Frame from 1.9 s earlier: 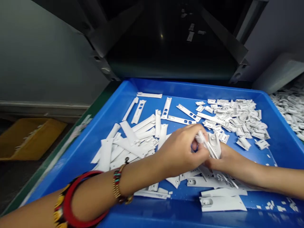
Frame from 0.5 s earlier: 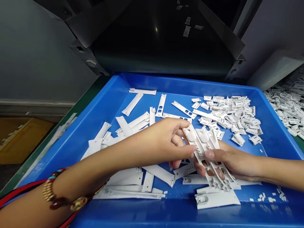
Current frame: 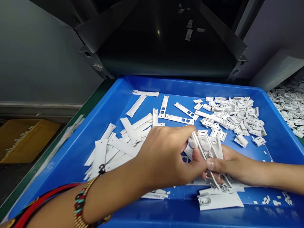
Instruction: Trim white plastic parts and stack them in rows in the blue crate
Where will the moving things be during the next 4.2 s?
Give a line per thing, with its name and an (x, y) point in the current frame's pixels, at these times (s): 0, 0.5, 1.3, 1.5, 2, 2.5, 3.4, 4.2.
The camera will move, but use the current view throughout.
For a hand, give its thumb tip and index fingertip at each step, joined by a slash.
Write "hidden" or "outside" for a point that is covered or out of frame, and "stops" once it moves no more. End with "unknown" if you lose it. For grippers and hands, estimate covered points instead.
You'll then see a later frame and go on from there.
bundle of white plastic strips: (212, 158) (210, 162) (224, 145) (225, 145) (225, 140) (239, 113) (233, 102) (210, 124)
handful of white plastic strips: hidden hidden hidden hidden hidden hidden (167, 96) (174, 122)
left hand: (193, 150)/(183, 158) (178, 129)/(174, 136) (132, 131)/(140, 113) (133, 171)/(151, 134) (134, 158)/(152, 128) (144, 175)/(148, 168) (177, 99)/(177, 100) (193, 110)/(189, 118)
right hand: (203, 162)/(202, 176) (194, 166)/(205, 179) (205, 134)/(219, 153) (209, 136)/(221, 153) (209, 132)/(222, 150) (223, 104)/(235, 119) (217, 103)/(224, 107) (196, 134)/(196, 130)

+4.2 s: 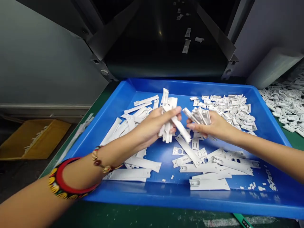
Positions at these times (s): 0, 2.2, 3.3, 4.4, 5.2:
bundle of white plastic strips: (199, 119) (244, 120) (209, 132) (216, 126) (211, 131)
handful of white plastic strips: (168, 117) (149, 132) (172, 124) hidden hidden
white slotted plastic strip: hidden (206, 108) (175, 143) stops
white slotted plastic strip: hidden hidden hidden (187, 137) (191, 147)
left hand: (183, 107)/(180, 114) (137, 85)/(138, 120) (165, 111)/(170, 113) (191, 149)/(177, 163) (205, 160)/(197, 177)
right hand: (187, 128)/(188, 125) (214, 128)/(226, 131) (200, 133)/(195, 142) (198, 125)/(197, 126) (195, 137)/(192, 128)

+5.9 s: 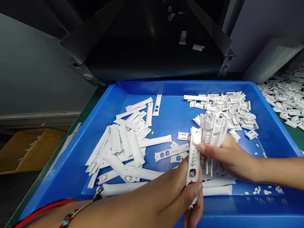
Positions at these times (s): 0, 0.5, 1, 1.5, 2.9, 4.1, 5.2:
bundle of white plastic strips: (212, 139) (214, 138) (217, 139) (217, 128) (214, 126) (203, 129) (197, 146)
white slotted plastic strip: (172, 152) (172, 152) (172, 152) (182, 153) (199, 131) hidden hidden
white slotted plastic strip: (194, 163) (194, 162) (196, 162) (212, 135) hidden hidden hidden
white slotted plastic strip: hidden hidden hidden hidden hidden (190, 157) (183, 152)
left hand: (214, 187)/(203, 205) (216, 182)/(206, 198) (214, 180)/(208, 200) (171, 162)/(168, 155) (200, 140)/(192, 139) (182, 162)/(181, 159) (181, 153)/(181, 158)
right hand: (192, 146)/(189, 145) (194, 145)/(188, 144) (194, 153)/(188, 149) (197, 124)/(206, 134) (195, 128)/(192, 125) (191, 142)/(194, 135) (190, 165)/(186, 151)

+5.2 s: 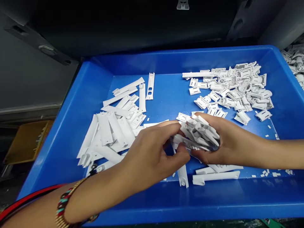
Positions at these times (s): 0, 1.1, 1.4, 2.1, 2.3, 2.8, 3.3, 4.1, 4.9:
bundle of white plastic strips: (199, 133) (210, 114) (208, 112) (216, 105) (211, 109) (214, 114) (212, 120) (214, 119) (219, 113)
white slotted plastic strip: (183, 141) (197, 115) (197, 114) (201, 109) (198, 113) (204, 114) (202, 124) (207, 123) hidden
white slotted plastic strip: hidden (172, 137) (172, 128) (178, 140) (182, 145) (177, 137) (183, 149) (190, 153) (195, 135)
left hand: (181, 143)/(181, 148) (152, 122)/(148, 133) (144, 118)/(143, 123) (188, 139)/(187, 142) (197, 145)/(190, 159) (186, 123)/(182, 149) (194, 129)/(196, 164) (198, 135)/(201, 166) (189, 134)/(191, 137)
right hand: (192, 155)/(186, 139) (190, 127)/(194, 116) (188, 127)/(195, 114) (189, 131)/(196, 117) (185, 137)/(194, 121) (188, 131)/(194, 128) (185, 138)/(192, 121) (189, 138)/(193, 126) (190, 123)/(204, 120)

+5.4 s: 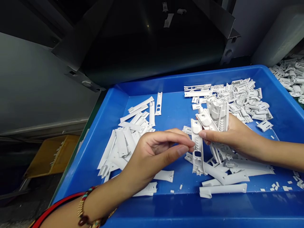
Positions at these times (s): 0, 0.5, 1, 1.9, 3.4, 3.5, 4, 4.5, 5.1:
bundle of white plastic strips: (216, 127) (214, 128) (214, 128) (217, 129) (207, 129) (208, 123) (229, 94) (233, 92) (228, 90)
plain white plastic strip: (213, 171) (213, 171) (213, 171) hidden (202, 163) (186, 164) hidden hidden hidden
left hand: (192, 146)/(197, 148) (191, 142)/(198, 147) (195, 148)/(195, 148) (209, 160)/(207, 170) (197, 148)/(196, 163) (194, 151)/(186, 165) (215, 198)/(221, 159) (195, 170)/(217, 154) (237, 178)/(243, 155)
right hand: (192, 137)/(201, 130) (192, 140)/(203, 133) (191, 139)/(202, 135) (191, 146)/(196, 132) (201, 145)/(201, 134) (200, 138)/(200, 127) (205, 105)/(211, 99) (205, 114)/(211, 93) (210, 106)/(212, 93)

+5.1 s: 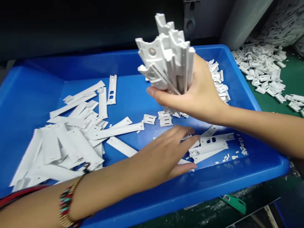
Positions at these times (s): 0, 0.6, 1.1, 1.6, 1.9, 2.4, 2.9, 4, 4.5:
bundle of white plastic strips: (169, 67) (163, 59) (163, 58) (163, 58) (168, 62) (166, 121) (165, 123) (177, 83) (175, 88)
white slotted plastic strip: hidden (188, 143) (183, 146) (183, 143) (166, 140) (143, 132) (144, 130) (169, 93) (167, 95)
white slotted plastic strip: hidden hidden (172, 138) (172, 138) (172, 138) hidden hidden (165, 139) (140, 121)
left hand: (194, 163)/(202, 140) (172, 140)/(180, 136) (155, 151)/(175, 153) (194, 144)/(196, 139) (174, 126)/(174, 116) (126, 103)/(131, 92) (129, 117)/(138, 99) (164, 139)/(165, 135) (159, 120)/(156, 109)
right hand: (146, 87)/(151, 70) (149, 85)/(144, 49) (152, 83)/(147, 47) (150, 83)/(146, 47) (151, 88)/(150, 60) (132, 129)/(131, 120) (133, 134)/(135, 121) (148, 82)/(158, 80) (150, 88)/(158, 82)

